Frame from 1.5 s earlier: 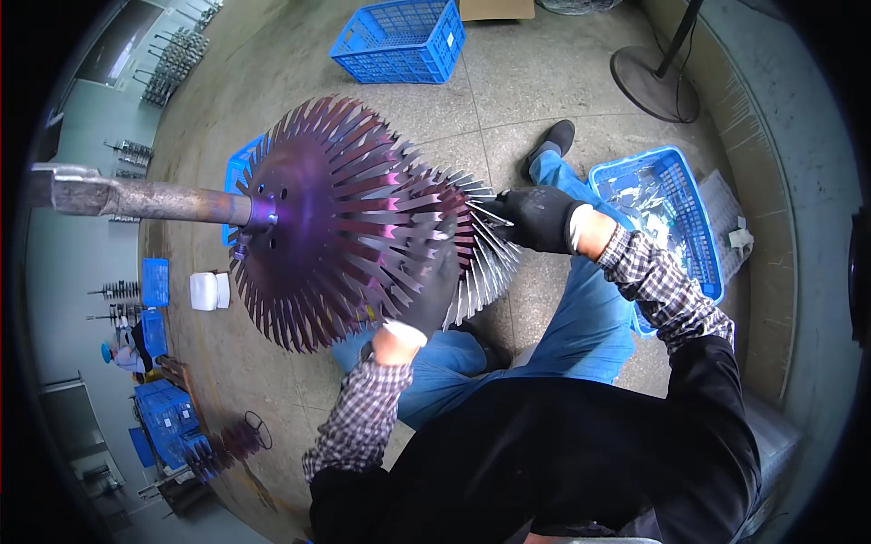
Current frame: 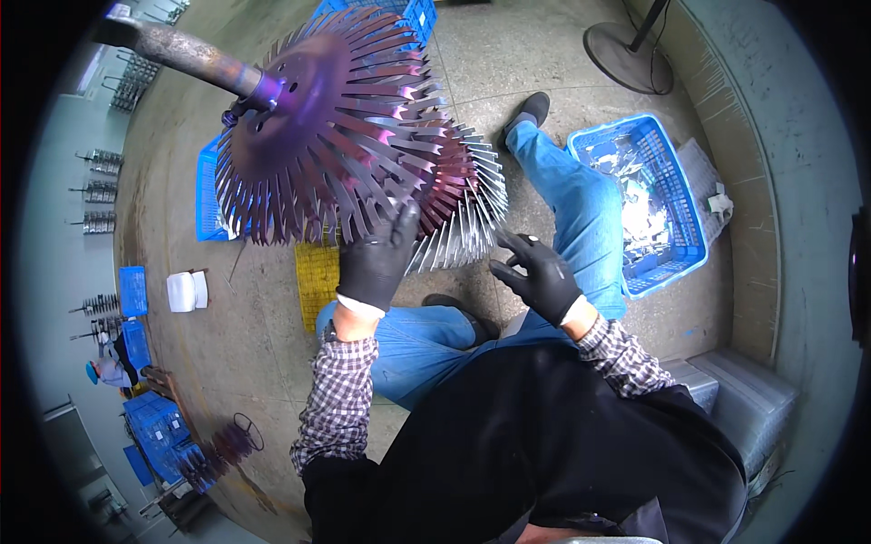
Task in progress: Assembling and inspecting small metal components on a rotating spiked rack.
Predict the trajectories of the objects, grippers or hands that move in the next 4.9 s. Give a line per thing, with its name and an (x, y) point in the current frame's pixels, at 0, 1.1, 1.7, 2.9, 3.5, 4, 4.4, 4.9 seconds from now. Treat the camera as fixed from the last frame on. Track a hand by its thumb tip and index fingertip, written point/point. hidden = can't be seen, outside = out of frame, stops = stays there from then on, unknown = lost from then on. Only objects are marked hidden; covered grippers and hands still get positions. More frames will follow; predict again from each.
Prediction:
purple spiked rack: (354, 150) (353, 143) (357, 142) (363, 134) (366, 133) (361, 132) (359, 148) (379, 169)
left hand: (403, 215)/(398, 183) (440, 214)/(459, 187) (441, 213)/(462, 188) (454, 213)/(463, 189) (452, 211)/(464, 189) (446, 211)/(458, 186) (420, 215)/(423, 197) (391, 217)/(400, 191)
right hand: (503, 267)/(503, 233) (490, 217)/(487, 189) (483, 251)/(490, 233) (481, 239)/(488, 246) (483, 231)/(492, 232) (480, 236)/(488, 230) (636, 223)/(638, 207) (635, 247)/(646, 225)

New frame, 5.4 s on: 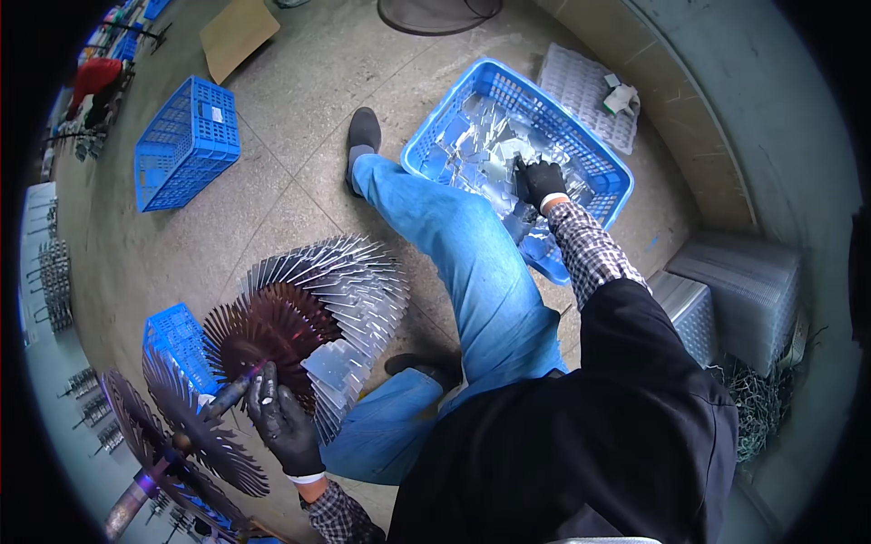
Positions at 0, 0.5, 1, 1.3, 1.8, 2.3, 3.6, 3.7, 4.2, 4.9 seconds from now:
purple spiked rack: (245, 381) (245, 383) (228, 399) (228, 399) (225, 405) (222, 405) (215, 370) (212, 383) (227, 357) (208, 398)
notched metal plate: hidden (570, 192) (431, 289) (424, 416) (352, 315) (346, 317) (332, 317) (324, 322) hidden hidden
left hand: (286, 392)/(275, 369) (307, 406)/(296, 383) (386, 380)/(381, 345) (385, 411)/(415, 407) (313, 391)/(305, 368) (309, 383)/(292, 358) (303, 312)/(258, 290) (289, 321)/(257, 316) (314, 300)/(273, 285) (290, 328)/(254, 323)
right hand: (529, 183)/(525, 161) (569, 168)/(574, 169) (476, 294)/(461, 274) (451, 409)/(406, 368) (376, 322)/(383, 311) (357, 321)/(371, 308) (350, 330)/(354, 318) (348, 332)/(349, 320) (352, 332)/(352, 318) (489, 149)/(488, 127)

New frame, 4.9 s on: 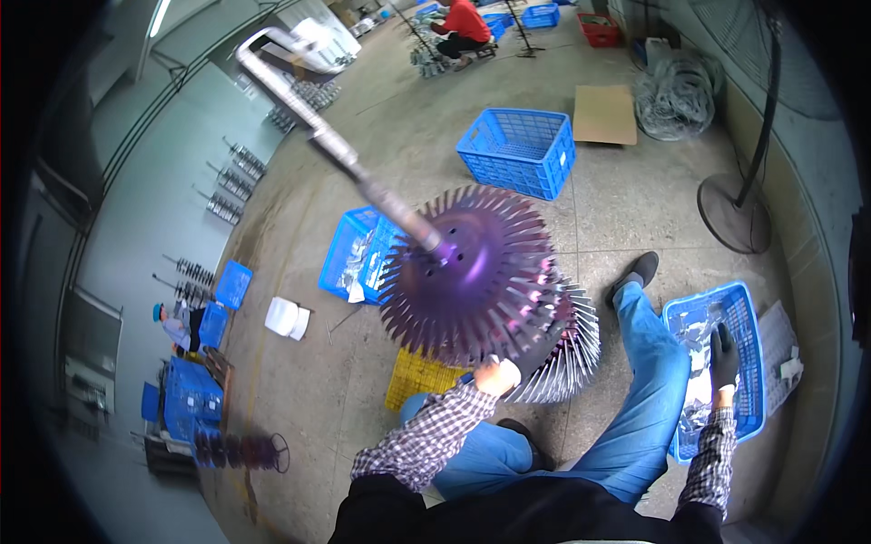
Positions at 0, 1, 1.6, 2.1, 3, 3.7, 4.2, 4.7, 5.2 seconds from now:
purple spiked rack: (479, 286) (475, 301) (476, 297) (499, 297) (487, 287) (497, 295) (490, 298) (489, 297) (482, 288)
notched metal plate: hidden hidden hidden (751, 387) (584, 336) (640, 333) (598, 338) (588, 337) (586, 337)
left hand: (557, 320)/(558, 292) (544, 332)/(546, 300) (545, 331)/(547, 299) (548, 321)/(548, 301) (570, 341)/(573, 332) (552, 332)/(559, 316) (545, 339)/(553, 320) (547, 341)/(556, 318) (554, 317)/(552, 285)
right hand: (711, 341)/(718, 328) (688, 437)/(695, 431) (707, 432)/(708, 434) (751, 401)/(746, 407) (619, 349)/(629, 329) (640, 343)/(641, 362) (597, 353)/(600, 345) (585, 352)/(589, 343) (587, 354)/(586, 343)

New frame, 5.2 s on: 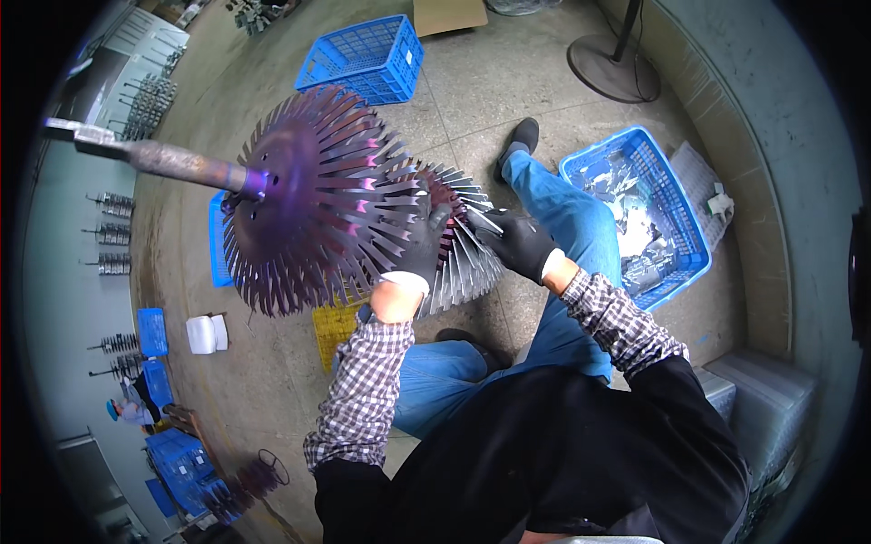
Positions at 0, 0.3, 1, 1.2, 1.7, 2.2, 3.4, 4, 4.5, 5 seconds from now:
notched metal plate: hidden hidden hidden hidden hidden hidden (670, 194) (493, 237) (513, 233) (500, 209)
notched metal plate: hidden hidden hidden hidden hidden hidden (666, 195) (490, 244) (501, 253) (404, 270)
left hand: (436, 210)/(421, 178) (443, 201)/(423, 173) (457, 201)/(439, 171) (452, 207)/(437, 179) (443, 206)/(430, 177) (410, 243)/(407, 218) (436, 238)/(439, 205) (456, 259)/(487, 238) (489, 247)/(491, 232) (413, 284)/(412, 256)
right hand: (488, 236)/(483, 225) (484, 233)/(477, 221) (489, 232)/(486, 225) (489, 232)/(485, 225) (490, 237)/(475, 221) (664, 200)/(667, 193) (690, 204)/(682, 210) (555, 225)/(537, 238) (538, 253)/(522, 250) (517, 214)/(519, 217)

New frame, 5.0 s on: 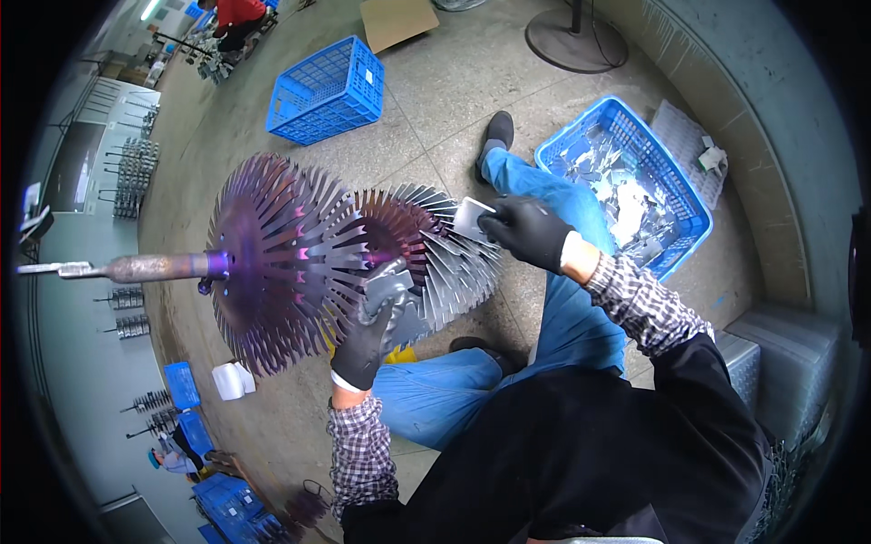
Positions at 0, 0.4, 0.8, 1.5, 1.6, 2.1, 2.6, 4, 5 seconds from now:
notched metal plate: (474, 220) (453, 224) (449, 226) (446, 223) (444, 223) (439, 222) hidden hidden hidden
notched metal plate: (391, 299) (404, 301) (408, 298) (435, 267) (433, 266) (430, 267) (417, 263) (448, 218) (462, 235)
left hand: (401, 311)/(396, 285) (404, 308)/(394, 273) (405, 297)/(399, 259) (434, 271)/(417, 234) (434, 270)/(416, 233) (430, 271)/(416, 233) (402, 268)/(406, 239) unknown
right hand: (492, 222)/(496, 224) (466, 230)/(478, 228) (464, 232)/(474, 229) (460, 231)/(465, 226) (460, 232)/(464, 227) (457, 240)/(445, 230) (475, 246)/(443, 215) (462, 218)/(469, 219) (473, 248)/(464, 234)

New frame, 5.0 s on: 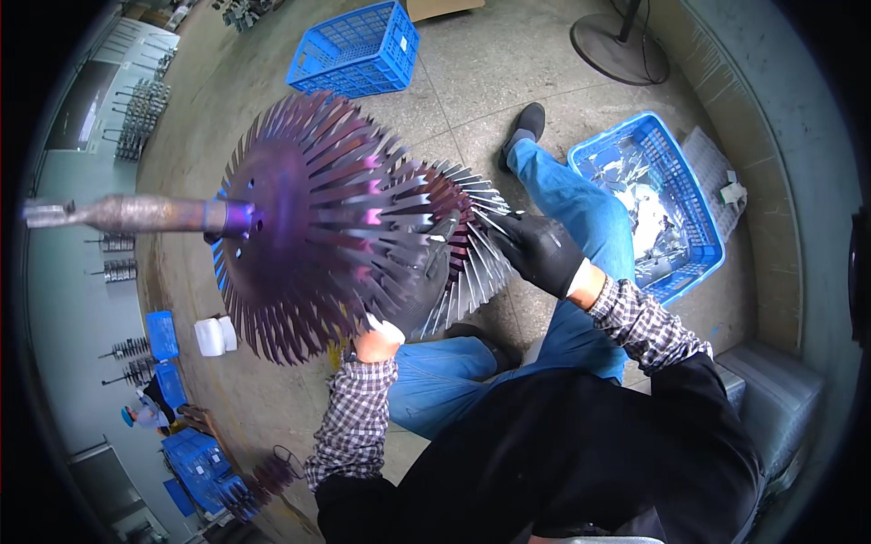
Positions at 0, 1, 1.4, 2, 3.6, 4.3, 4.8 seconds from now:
left hand: (433, 254)/(447, 223) (432, 259)/(441, 233) (429, 252)/(429, 228) (442, 250)/(418, 232) (422, 252)/(428, 229) stops
right hand: (502, 240)/(494, 224) (503, 243)/(491, 225) (498, 211)/(486, 204) (463, 209)/(473, 212) (494, 242)/(489, 214) (500, 214)/(493, 203) (474, 214)/(474, 215)

